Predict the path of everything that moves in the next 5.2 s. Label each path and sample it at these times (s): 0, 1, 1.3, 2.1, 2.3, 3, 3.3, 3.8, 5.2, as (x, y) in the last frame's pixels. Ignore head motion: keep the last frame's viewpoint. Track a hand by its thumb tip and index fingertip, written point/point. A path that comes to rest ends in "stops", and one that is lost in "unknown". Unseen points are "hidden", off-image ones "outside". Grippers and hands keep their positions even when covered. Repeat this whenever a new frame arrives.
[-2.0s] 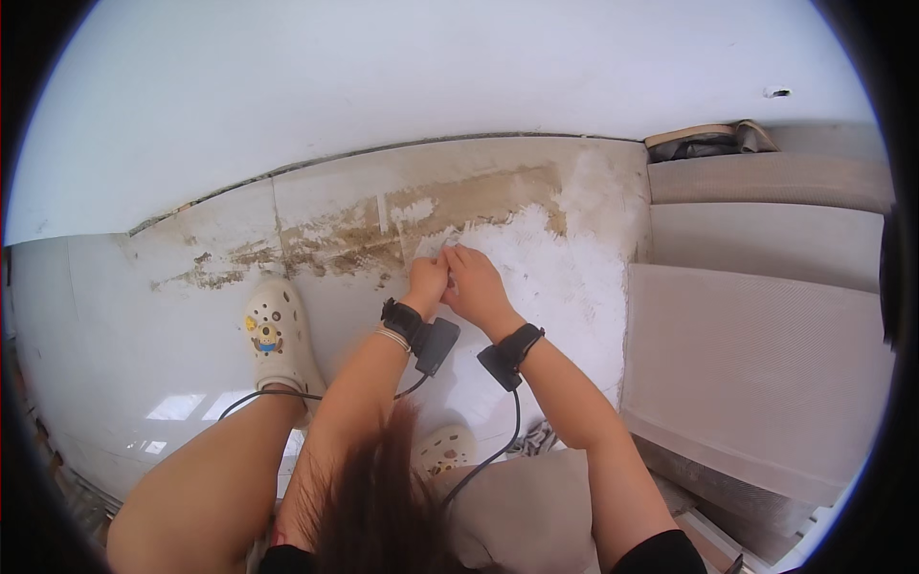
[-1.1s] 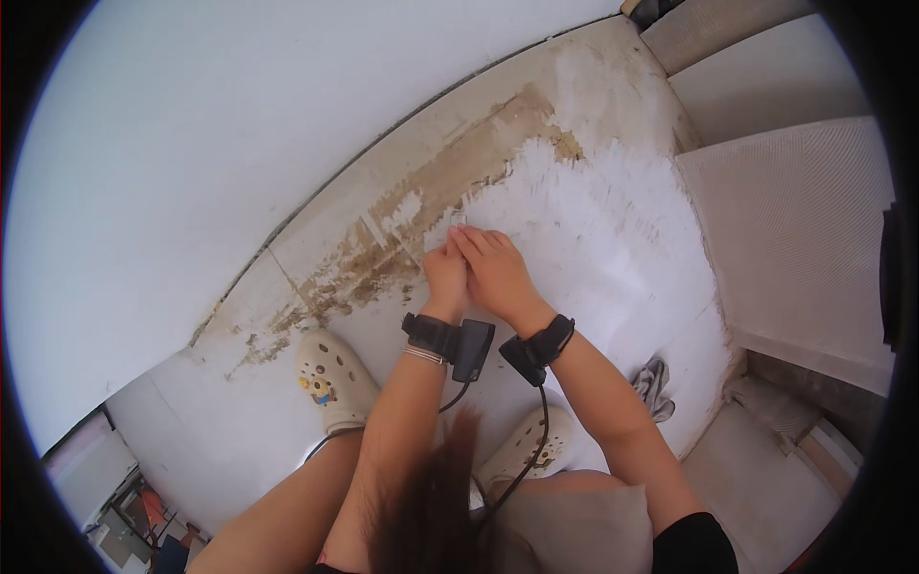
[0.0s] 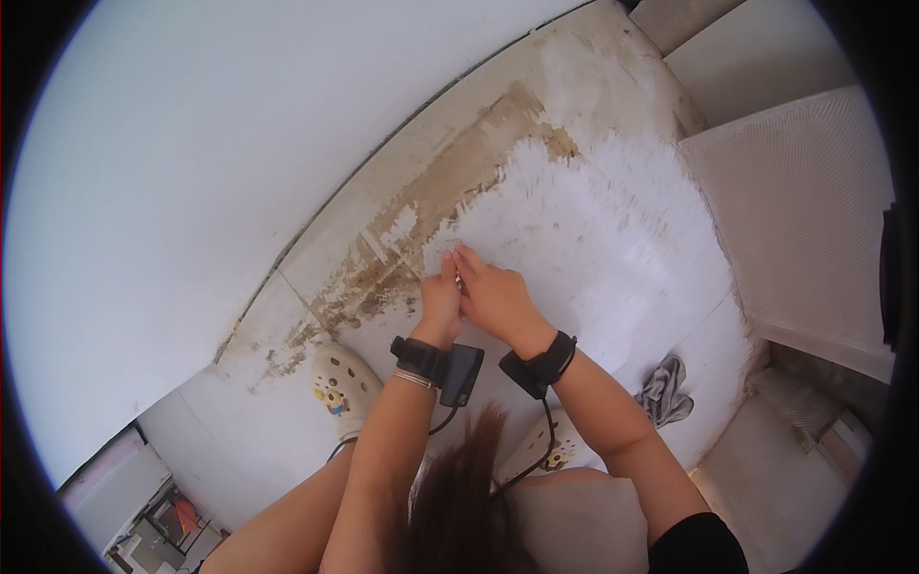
small metal scraper: (454, 255) (442, 221) (458, 253) (449, 257) (448, 222) (461, 244) (452, 217) (449, 218) (462, 209)
left hand: (447, 249)/(466, 262) (433, 222)/(451, 235) (448, 247)/(466, 259) (441, 244)/(461, 262) (438, 217)/(457, 239) (456, 237)/(473, 272) (441, 213)/(465, 242) (442, 208)/(464, 239) (460, 207)/(491, 231)
right hand: (463, 292)/(461, 254) (451, 261)/(454, 230) (463, 284)/(466, 256) (459, 287)/(457, 259) (457, 263)/(458, 231) (470, 281)/(467, 256) (458, 254)/(457, 228) (457, 255)/(457, 225) (483, 236)/(463, 208)

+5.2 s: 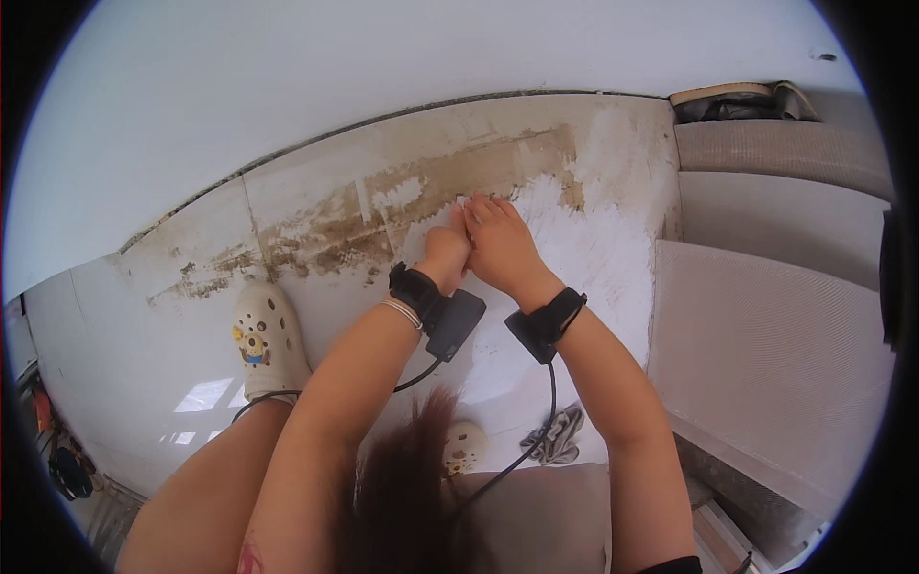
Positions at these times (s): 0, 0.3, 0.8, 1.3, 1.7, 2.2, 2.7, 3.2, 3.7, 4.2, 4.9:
small metal scraper: (462, 208) (459, 214) (457, 209) (461, 206) (457, 207) (452, 208) (453, 201) (455, 203) (443, 198) stops
left hand: (458, 204)/(475, 240) (458, 213)/(479, 253) (458, 211)/(477, 247) (462, 202)/(484, 233) (458, 207)/(482, 240) (451, 204)/(477, 238) (449, 196)/(475, 222) (453, 197)/(477, 229) (442, 198)/(468, 230) (445, 188)/(474, 216) (443, 195)/(472, 224)

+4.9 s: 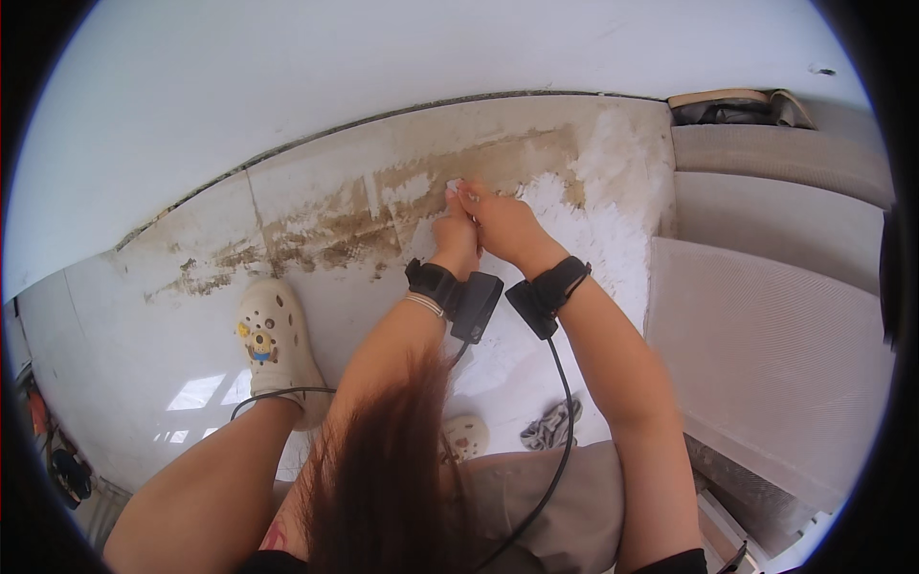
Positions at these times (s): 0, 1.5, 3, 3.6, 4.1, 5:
small metal scraper: (454, 189) (460, 227) (434, 224) (427, 220) (423, 218) (434, 228)
left hand: (449, 189)/(477, 218) (463, 256)/(478, 265) (446, 238)/(449, 253) (439, 236)/(438, 248) (363, 226)/(352, 239) (437, 233)/(413, 248)
right hand: (479, 222)/(464, 199) (461, 273)/(464, 226) (418, 269)/(430, 219) (412, 266)/(431, 221) (420, 251)/(424, 218) (427, 256)/(431, 237)

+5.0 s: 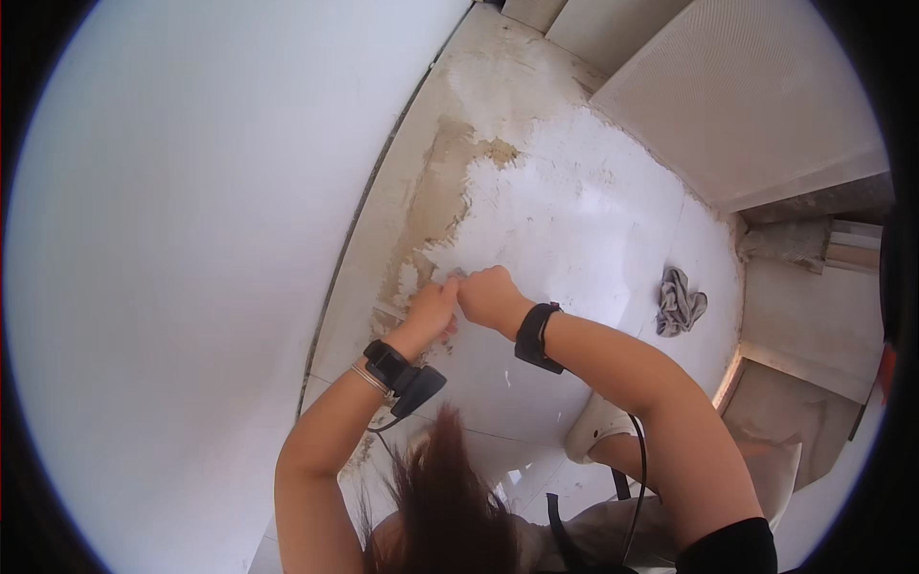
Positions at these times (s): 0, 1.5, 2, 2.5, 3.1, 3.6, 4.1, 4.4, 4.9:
small metal scraper: (457, 276) (438, 292) (436, 291) (438, 282) (444, 303) (450, 297) (450, 291) (438, 288) (447, 290)
left hand: (459, 283)/(458, 303) (451, 302)/(457, 311) (443, 304)/(447, 312) (448, 297)/(451, 304) (456, 308)/(459, 316) (457, 304)/(462, 313) (459, 299)/(462, 309) (452, 292)/(458, 303) (459, 297)/(464, 308)
right hand: (472, 297)/(462, 281) (439, 319)/(433, 291) (432, 321)/(430, 290) (435, 315)/(436, 282) (444, 328)/(442, 295) (445, 325)/(443, 292) stops

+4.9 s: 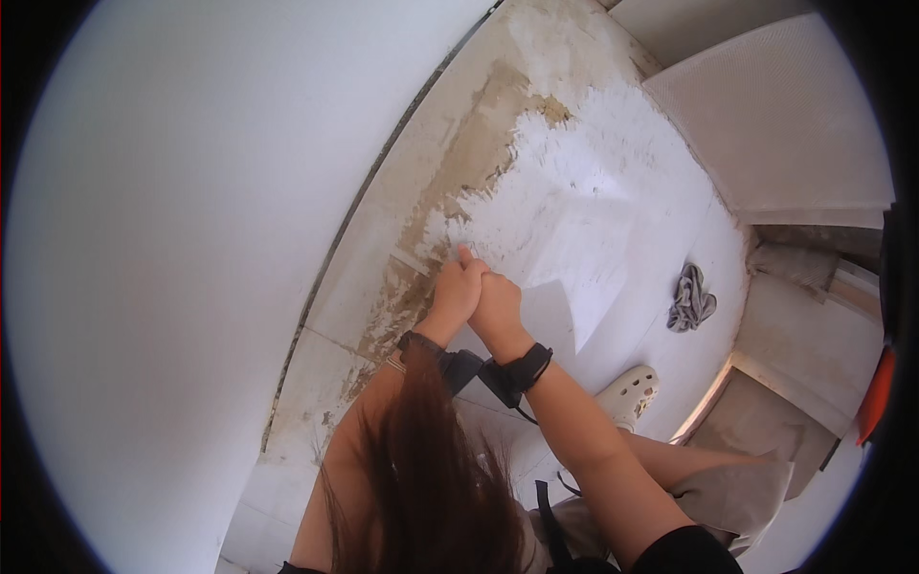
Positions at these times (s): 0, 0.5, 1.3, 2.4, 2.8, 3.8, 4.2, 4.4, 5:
small metal scraper: (467, 251) (475, 214) (465, 257) (454, 239) (457, 233) (463, 225) (462, 230) (462, 226) (471, 255)
left hand: (479, 260)/(479, 273) (487, 223)/(486, 239) (481, 264)/(482, 273) (428, 262)/(437, 281) (447, 236)/(443, 268) (480, 240)/(485, 248) (478, 241)/(484, 257) (481, 239)/(486, 254) (484, 261)/(487, 276)
right hand: (460, 283)/(463, 246) (468, 250)/(473, 213) (459, 293)/(464, 249) (464, 264)/(455, 244) (462, 254)/(462, 227) (473, 265)/(473, 244) (469, 270)/(472, 266) (470, 268)/(473, 257) (470, 288)/(473, 281)

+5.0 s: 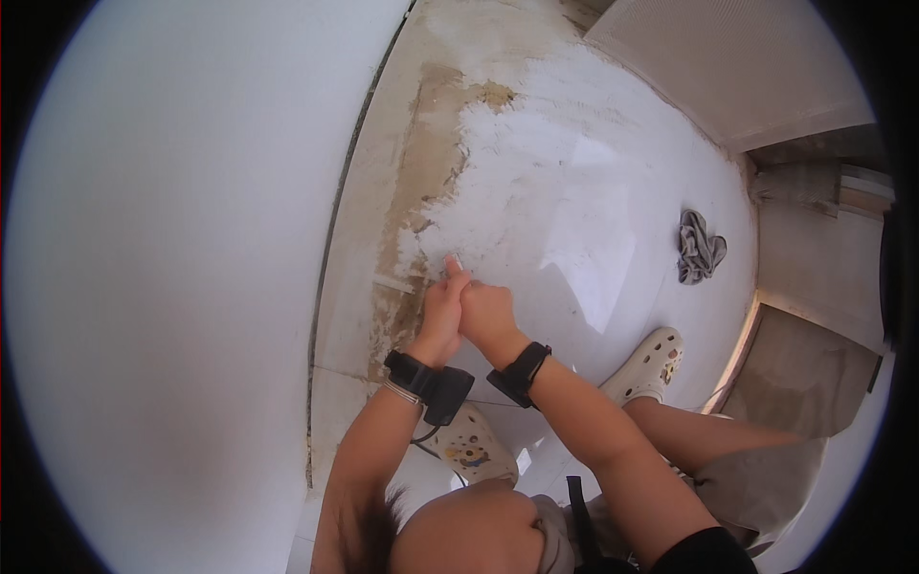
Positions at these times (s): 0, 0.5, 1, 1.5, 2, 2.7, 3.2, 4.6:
small metal scraper: (451, 264) (446, 248) (425, 246) (425, 234) (419, 236) (431, 244) (438, 256) (435, 248)
left hand: (463, 267)/(472, 280) (457, 247)/(470, 264) (427, 253)/(444, 262) (344, 412)/(365, 411) (390, 303)/(395, 311) (453, 246)/(458, 254) (456, 256)/(464, 268) (449, 249)/(459, 258)
right hand: (458, 297)/(460, 288) (453, 285)/(457, 281) (434, 279)/(433, 259) (431, 266)/(425, 244) (431, 266)/(421, 236) (445, 274)/(444, 257) (451, 283)/(455, 280) (443, 279)/(438, 245)

